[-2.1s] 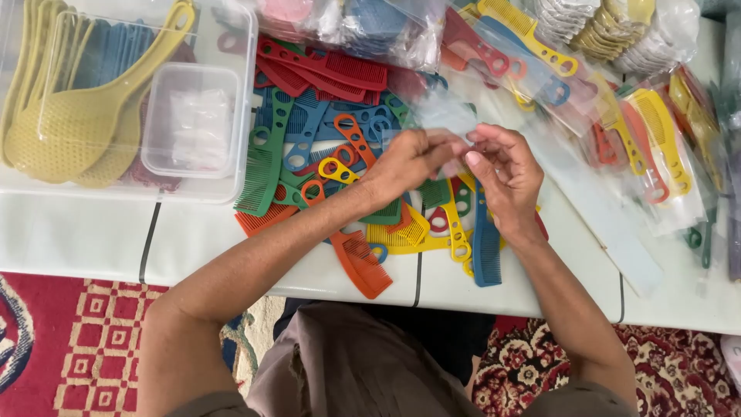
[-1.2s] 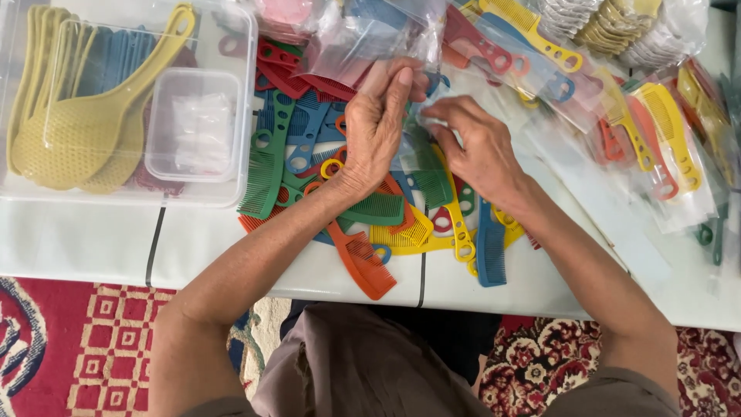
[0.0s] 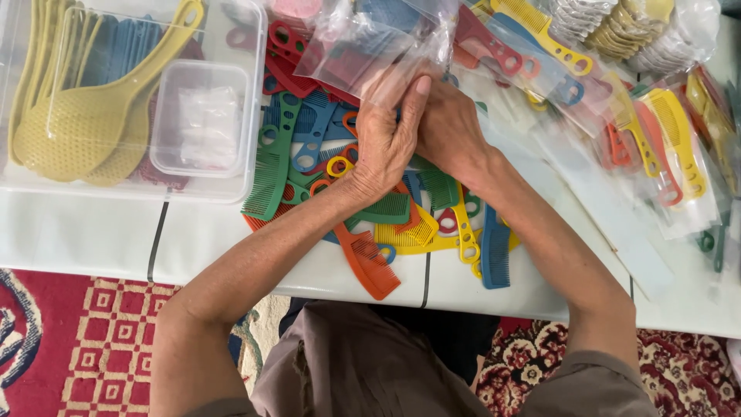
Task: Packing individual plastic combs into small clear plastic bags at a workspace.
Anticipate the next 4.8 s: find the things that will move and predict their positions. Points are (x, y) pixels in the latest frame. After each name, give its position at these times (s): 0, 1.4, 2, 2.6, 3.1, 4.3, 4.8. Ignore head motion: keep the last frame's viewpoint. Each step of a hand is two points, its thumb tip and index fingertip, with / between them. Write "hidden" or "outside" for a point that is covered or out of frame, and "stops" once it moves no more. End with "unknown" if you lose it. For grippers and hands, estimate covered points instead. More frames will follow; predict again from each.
orange plastic comb: (355, 247) (425, 169) (502, 132) (479, 133) (484, 124) (523, 140) (520, 141)
small clear plastic bag: (391, 79) (398, 82) (407, 95) (408, 96) (406, 72) (432, 58) (426, 70)
left hand: (422, 83)/(437, 71) (424, 82)/(443, 87) (434, 91)/(450, 92) (433, 93)/(451, 92) (437, 91)/(452, 85) (472, 156)/(485, 141) (476, 146)/(485, 142)
right hand: (403, 113)/(410, 107) (434, 185)/(420, 172) (488, 134)/(467, 125) (463, 157)/(449, 135) (476, 146)/(470, 134) (495, 138)/(511, 122) (490, 137)/(505, 127)

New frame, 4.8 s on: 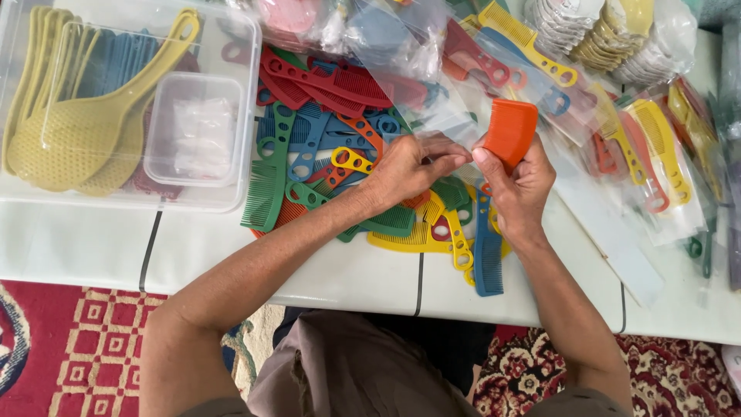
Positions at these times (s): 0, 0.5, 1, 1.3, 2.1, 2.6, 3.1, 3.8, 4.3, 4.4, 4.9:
orange plastic comb: (506, 151) (492, 148) (482, 149) (481, 149) (485, 147) (489, 146) (508, 151) (502, 153) (502, 152) (501, 154) (480, 161)
small clear plastic bag: (415, 83) (404, 80) (386, 76) (388, 76) (389, 76) (389, 77) (420, 89) (419, 89) (412, 80) (407, 75) (396, 71)
left hand: (464, 156)/(473, 152) (447, 124)/(453, 121) (433, 104)/(440, 102) (435, 108)/(444, 106) (439, 106)/(439, 109) (430, 105)/(444, 105) (461, 157)/(469, 151) (458, 147)/(463, 145) (457, 137)/(456, 137) (447, 121)/(445, 130) (436, 105)/(437, 115)
right hand: (478, 147)/(492, 138) (494, 140)/(480, 145) (483, 144)/(477, 134) (483, 144)/(478, 135) (486, 141)/(482, 135) (480, 145)/(485, 131) (476, 150)/(491, 125) (472, 152)/(484, 131) (498, 143)/(485, 135) (504, 143)/(480, 139) (475, 152)/(463, 164)

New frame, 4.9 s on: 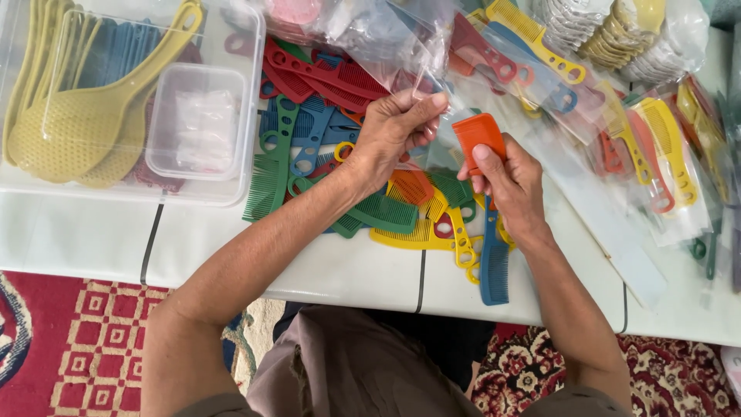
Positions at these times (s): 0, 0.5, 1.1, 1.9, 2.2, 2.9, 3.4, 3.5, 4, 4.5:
orange plastic comb: (486, 156) (474, 161) (471, 162) (474, 162) (477, 159) (477, 155) (469, 138) stops
small clear plastic bag: (403, 64) (406, 67) (412, 74) (416, 71) (414, 69) (411, 69) (403, 71) (400, 68) (402, 74) (405, 73)
left hand: (443, 98)/(444, 109) (443, 99)/(439, 116) (451, 107)/(446, 124) (456, 111)/(452, 127) (457, 111)/(457, 127) (460, 123)/(465, 129) (448, 101)/(450, 114) (437, 91)/(427, 116) (455, 117)/(456, 135) (452, 125)/(454, 126)
right hand: (482, 147)/(470, 159) (467, 152)/(463, 160) (464, 156)/(463, 162) (467, 152)/(463, 155) (472, 149)/(465, 151) (476, 146)/(465, 147) (464, 155)/(466, 135) (471, 151)/(468, 134) (471, 153)/(470, 136) (470, 156)/(477, 131)

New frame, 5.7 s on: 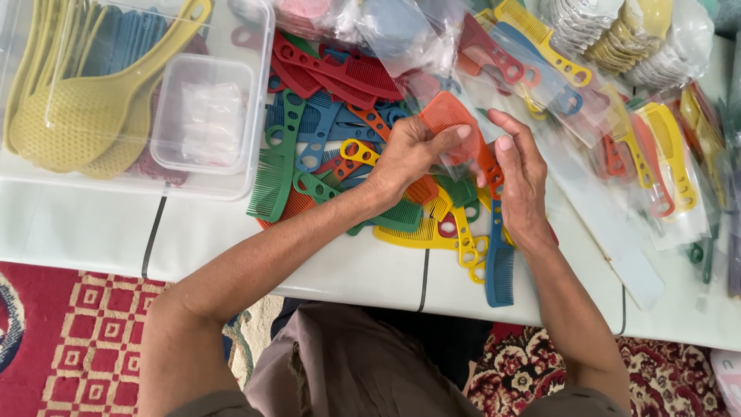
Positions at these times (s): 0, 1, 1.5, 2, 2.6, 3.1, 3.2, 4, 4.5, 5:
orange plastic comb: (470, 144) (444, 102) (464, 108) (465, 98) (460, 124) (456, 121) (456, 123) (445, 128) (433, 126) (428, 127)
small clear plastic bag: (426, 87) (406, 70) (410, 85) (413, 74) (397, 109) (400, 110) (400, 110) (402, 120) stops
left hand: (460, 133)/(458, 143) (451, 107)/(454, 105) (475, 140)/(468, 162) (460, 120)/(490, 108) (449, 104)/(460, 115) (447, 101)/(452, 107) (444, 104)/(455, 113) (448, 108)/(450, 120) (446, 108)/(450, 119) (451, 112)/(448, 121)
right hand: (507, 137)/(494, 112) (489, 141)/(487, 122) (509, 133)/(509, 119) (522, 132)/(522, 122) (513, 137)/(509, 127) (527, 130)/(535, 121) (519, 132)/(527, 125) (509, 137)/(520, 127) (507, 139)/(520, 128) (502, 142)/(513, 130)

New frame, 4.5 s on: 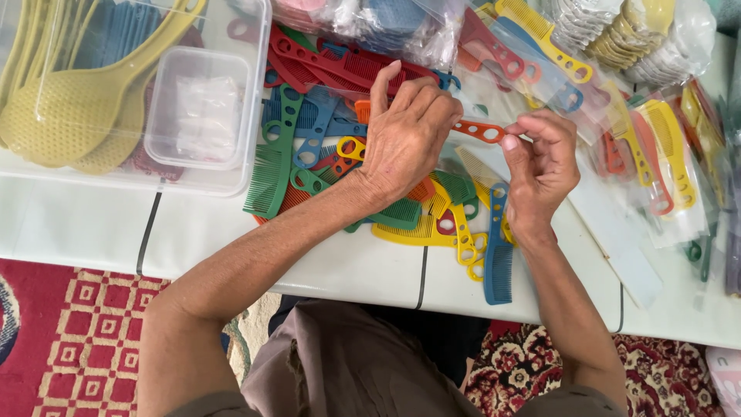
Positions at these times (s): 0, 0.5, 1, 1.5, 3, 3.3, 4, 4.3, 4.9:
orange plastic comb: (434, 122) (429, 123) (424, 122) (424, 122) (411, 127) (410, 127) (407, 125) stops
left hand: (448, 103)/(451, 114) (452, 107)/(450, 116) (453, 106)/(450, 116) (454, 109)/(451, 116) (457, 115)/(455, 125) (457, 115)/(455, 123) (455, 118)/(455, 125) (463, 126)/(457, 131) (463, 126)/(457, 131)
right hand: (509, 135)/(522, 124) (504, 138)/(515, 126) (499, 141)/(517, 123) (499, 145)/(519, 123) (497, 167)/(527, 129) (493, 170)/(527, 132) (488, 170)/(519, 132) (480, 173)/(516, 127) (479, 176)/(515, 127)

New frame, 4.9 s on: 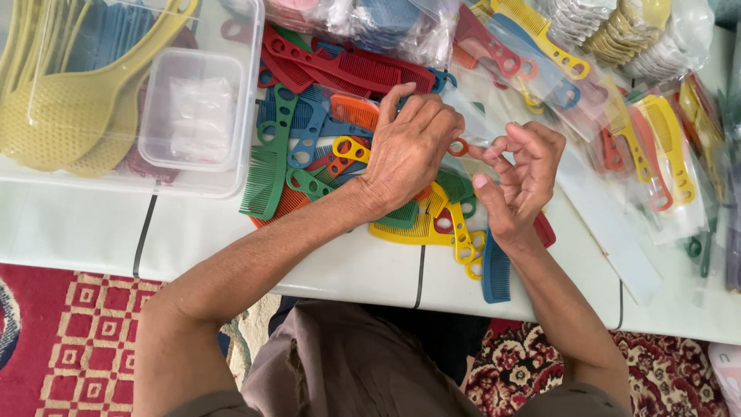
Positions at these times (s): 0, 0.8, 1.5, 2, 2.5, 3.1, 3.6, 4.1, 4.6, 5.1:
orange plastic comb: (399, 125) (403, 123) (474, 121) (505, 113) (511, 106) (517, 112) (509, 108) (508, 116) (543, 101) (515, 110)
small clear plastic bag: (402, 125) (409, 123) (474, 121) (514, 111) (519, 106) (523, 112) (515, 107) (508, 116) (543, 101) (514, 107)
small clear plastic bag: hidden hidden (490, 158) (490, 158) (490, 158) (490, 158) (490, 158) (490, 158) (482, 141) (477, 135)
left hand: (459, 124)/(453, 129) (447, 116)/(456, 127) (462, 113)/(458, 112) (449, 114)/(450, 113) (454, 116)/(455, 115) (452, 121)/(456, 118) (448, 122)/(453, 120) (448, 110)/(456, 112) (453, 135)/(465, 129) (459, 155)/(460, 156)
right hand: (476, 174)/(510, 125) (491, 139)/(493, 136) (546, 121)/(539, 112) (601, 100)/(636, 77) (505, 124)/(503, 116) (519, 120)/(518, 115) (533, 123)/(578, 84) (516, 118)/(495, 99) (559, 114)/(561, 68) (516, 116)/(514, 96)

